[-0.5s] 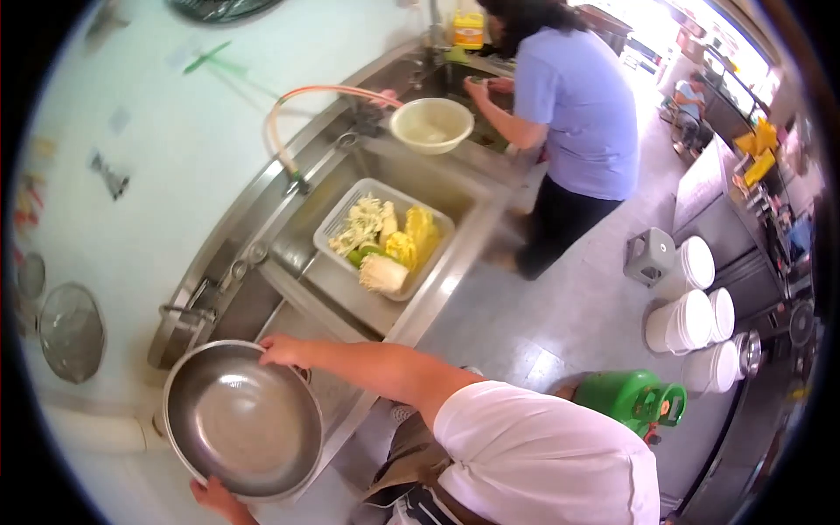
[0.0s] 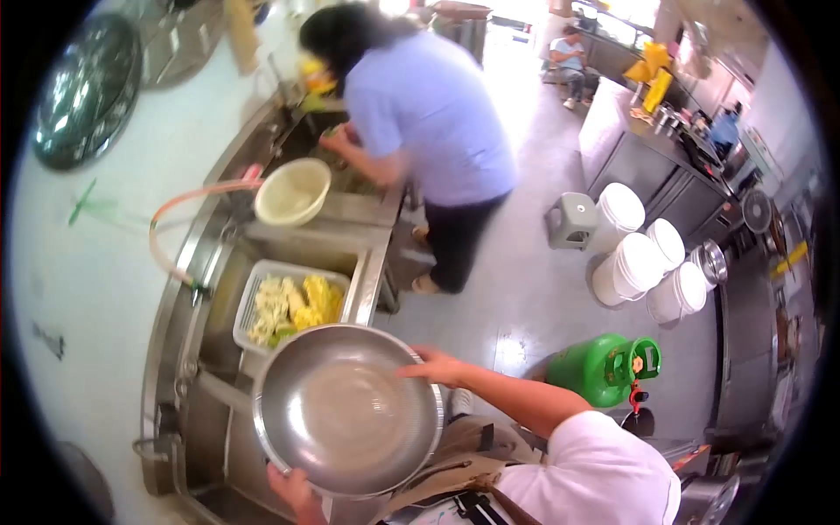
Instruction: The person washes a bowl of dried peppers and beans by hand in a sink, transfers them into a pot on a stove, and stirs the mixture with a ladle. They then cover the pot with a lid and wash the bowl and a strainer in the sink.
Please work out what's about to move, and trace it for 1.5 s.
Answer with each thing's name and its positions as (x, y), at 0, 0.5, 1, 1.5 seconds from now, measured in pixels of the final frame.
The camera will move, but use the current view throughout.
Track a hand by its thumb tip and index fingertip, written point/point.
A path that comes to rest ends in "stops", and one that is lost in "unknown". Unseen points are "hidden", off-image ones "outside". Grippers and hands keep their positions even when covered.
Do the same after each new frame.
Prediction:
large stainless steel bowl: (348, 409) (569, 276) (621, 181) (570, 116)
left hand: (301, 471)/(288, 455) (504, 290)/(497, 281) (585, 165)/(583, 164) (548, 108)/(543, 108)
right hand: (401, 374)/(396, 361) (628, 284)/(622, 272) (665, 210)/(663, 207) (611, 154)/(607, 158)

